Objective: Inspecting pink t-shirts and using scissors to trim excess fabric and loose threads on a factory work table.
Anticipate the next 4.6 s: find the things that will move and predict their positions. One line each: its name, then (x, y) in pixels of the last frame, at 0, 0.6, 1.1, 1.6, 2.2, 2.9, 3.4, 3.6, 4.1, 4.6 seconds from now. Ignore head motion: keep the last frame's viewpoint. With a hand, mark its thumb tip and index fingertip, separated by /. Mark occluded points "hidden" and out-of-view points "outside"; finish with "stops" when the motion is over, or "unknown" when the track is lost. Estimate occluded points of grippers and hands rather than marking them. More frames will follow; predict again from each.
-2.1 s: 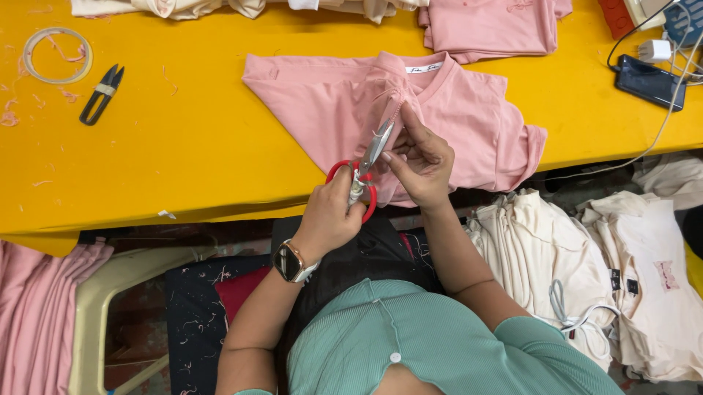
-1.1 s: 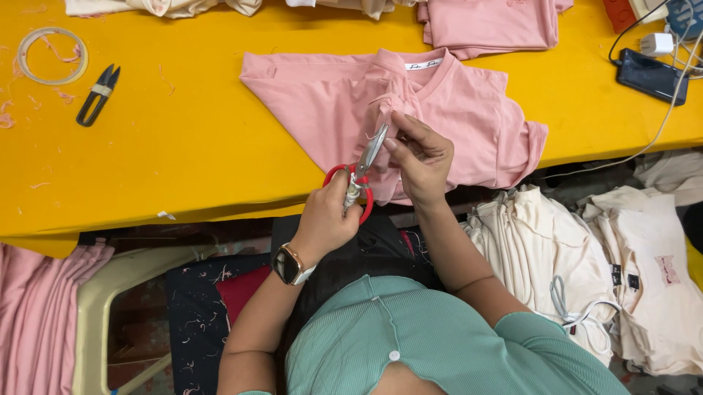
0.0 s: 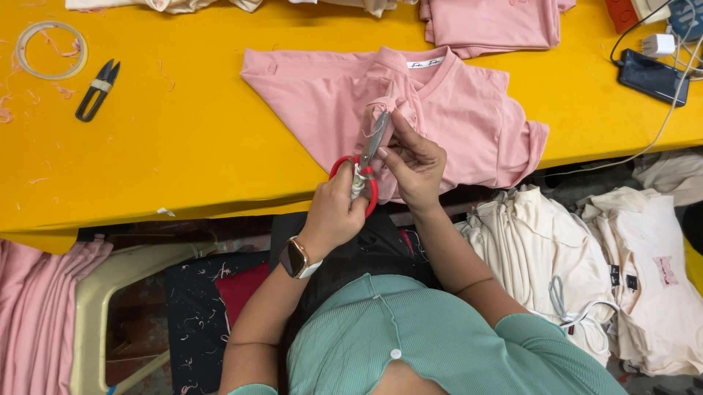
red-handled scissors: (364, 165) (355, 164) (326, 156) (321, 88) (242, 80) (267, 187) (270, 115) (287, 60) (296, 157) (322, 198)
pink V-neck t-shirt: (401, 116) (403, 116) (403, 119) (417, 120) (413, 98) (401, 122) (396, 122) (406, 122) stops
left hand: (360, 198)/(360, 171) (349, 195)/(347, 169) (329, 191)/(323, 155) (318, 115)/(320, 93) (297, 96)/(286, 77) (296, 195)/(290, 188) (282, 134)/(267, 120) (306, 77)/(294, 59) (333, 168)/(305, 147) (317, 228)/(312, 206)
right hand: (377, 151)/(398, 114) (373, 156)/(392, 119) (370, 157)/(392, 116) (400, 162)/(427, 139) (458, 59)/(471, 41) (338, 181)/(340, 172) (332, 187)/(334, 178) (356, 187)/(349, 157) (347, 165)/(359, 122) (348, 171)/(369, 117)

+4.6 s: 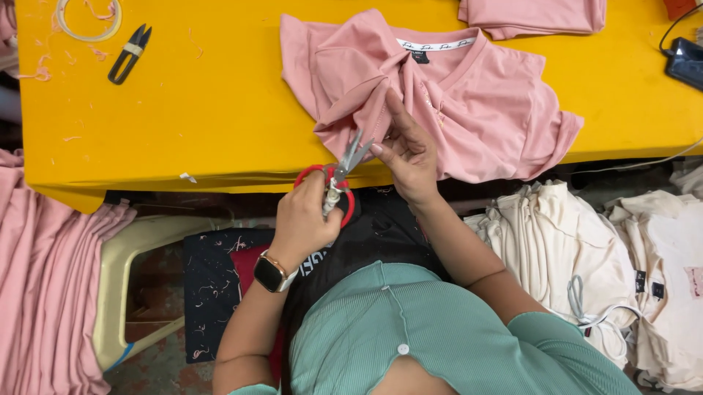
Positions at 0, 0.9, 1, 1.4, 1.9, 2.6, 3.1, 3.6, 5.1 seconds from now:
red-handled scissors: (338, 176) (349, 179) (349, 179) (353, 174) (352, 174) (354, 171) stops
left hand: (332, 206)/(328, 183) (342, 210)/(342, 183) (341, 210)/(343, 185) (348, 206)/(348, 179) (348, 206)/(347, 178) (350, 204)/(349, 174) (348, 204)/(347, 175) (348, 206)/(350, 180) (350, 205)/(355, 182)
right hand: (367, 148)/(392, 92) (371, 150)/(397, 98) (374, 148)/(395, 103) (375, 150)/(400, 101) (377, 147)/(398, 102) (380, 146)/(401, 102) (380, 140)/(397, 104) (385, 140)/(396, 112) (381, 145)/(394, 114)

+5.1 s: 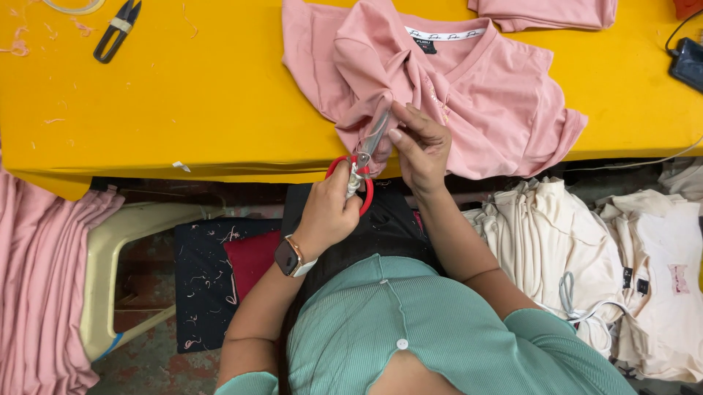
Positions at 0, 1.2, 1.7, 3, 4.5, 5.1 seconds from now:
red-handled scissors: (360, 162) (365, 156) (364, 156) (159, 109) stops
pink V-neck t-shirt: (429, 92) (428, 92) (428, 92) (448, 96) (385, 72) (378, 83)
left hand: (350, 197)/(356, 174) (357, 191)/(355, 160) (354, 190)/(353, 157) (325, 138)/(339, 96) outside (245, 164)/(248, 159)
right hand: (385, 136)/(399, 105) (381, 137)/(403, 94) (380, 135)/(401, 93) (360, 163)/(352, 134) (623, 28)/(642, 11) (542, 133)/(546, 132)

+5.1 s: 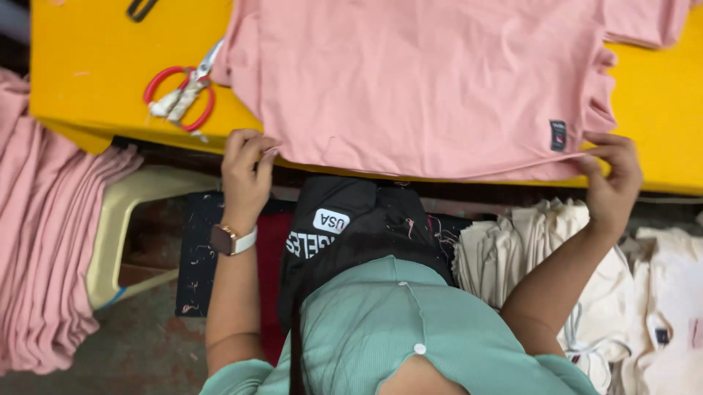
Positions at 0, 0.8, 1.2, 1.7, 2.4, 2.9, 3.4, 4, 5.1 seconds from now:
pink V-neck t-shirt: (417, 82) (426, 81) (409, 81) (421, 77) (417, 71) (436, 80) (431, 82) (413, 87) (479, 40)
left hand: (271, 147)/(274, 142) (231, 104)/(227, 109) (249, 127)/(258, 98) (201, 85)/(202, 61) (177, 82)/(186, 43) (249, 122)/(216, 60) (242, 148)/(270, 116) (230, 106)/(213, 91) (180, 46)/(170, 37)
right hand: (581, 157)/(585, 157) (638, 166)/(628, 163) (639, 145)/(631, 128) (660, 142)/(660, 128) (687, 146)/(677, 98) outside/(678, 91) (668, 122)/(672, 121) (686, 158)/(642, 178) (677, 90)/outside

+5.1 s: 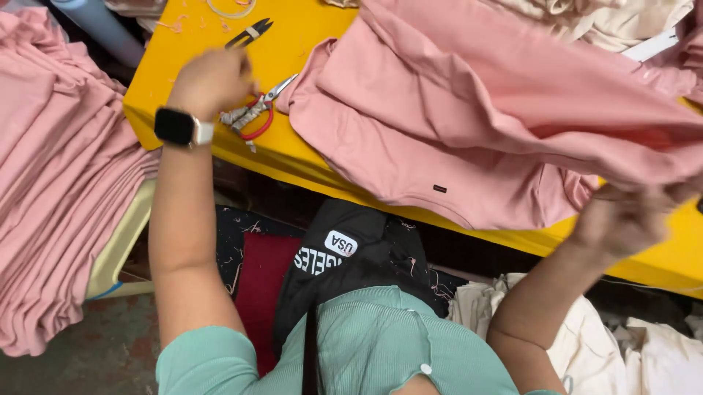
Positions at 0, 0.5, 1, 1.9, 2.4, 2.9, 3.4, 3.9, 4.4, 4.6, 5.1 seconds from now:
red-handled scissors: (259, 106) (221, 114) (439, 168) (455, 171) (460, 166) (394, 175) (407, 163) (446, 163) (448, 161) (409, 141) (411, 208)
pink V-neck t-shirt: (483, 121) (439, 134) (443, 133) (443, 137) (443, 138) (442, 137) (438, 135) (432, 133) (439, 135) stops
left hand: (254, 81)/(247, 74) (221, 131)/(213, 124) (443, 193)/(440, 178) (441, 190)/(444, 172) (443, 183)/(448, 165) (359, 185)/(383, 165) (385, 186)/(392, 168) (437, 180)/(445, 164) (445, 179)/(447, 166) (418, 166)/(416, 141) (387, 228)/(398, 205)
right hand: (635, 181)/outside (454, 188)/(486, 160) (449, 194)/(477, 166) (444, 197)/(465, 171) (443, 197)/(465, 168) (443, 195)/(469, 162) (442, 190)/(471, 157) (456, 192)/(476, 164) (458, 190)/(480, 161) (463, 192)/(487, 163) (461, 199)/(500, 164)

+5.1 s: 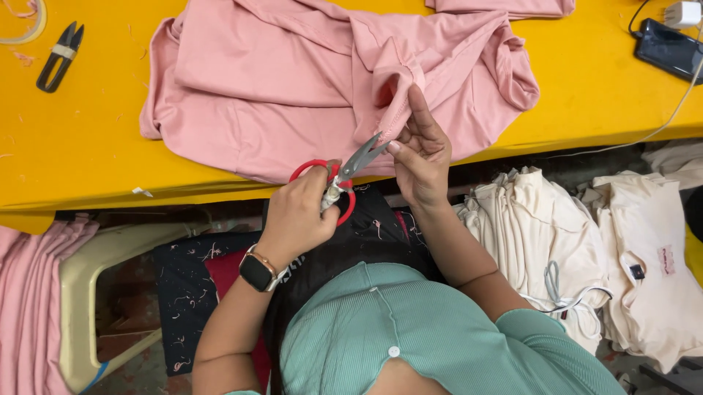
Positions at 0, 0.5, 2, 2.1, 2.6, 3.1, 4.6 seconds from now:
red-handled scissors: (339, 180) (332, 168) (328, 153) (323, 154) (331, 172) (338, 162) (311, 164)
left hand: (329, 205)/(329, 177) (335, 193)/(334, 168) (365, 154)/(347, 147) (361, 154)/(341, 146) (349, 174)/(337, 163) (329, 184)/(325, 159) (338, 178)/(325, 164)
right hand: (389, 147)/(416, 90) (390, 142)/(410, 92) (385, 147)/(400, 93) (385, 146)/(401, 91) (392, 144)/(404, 86) (399, 145)/(406, 85) (355, 155)/(361, 113)

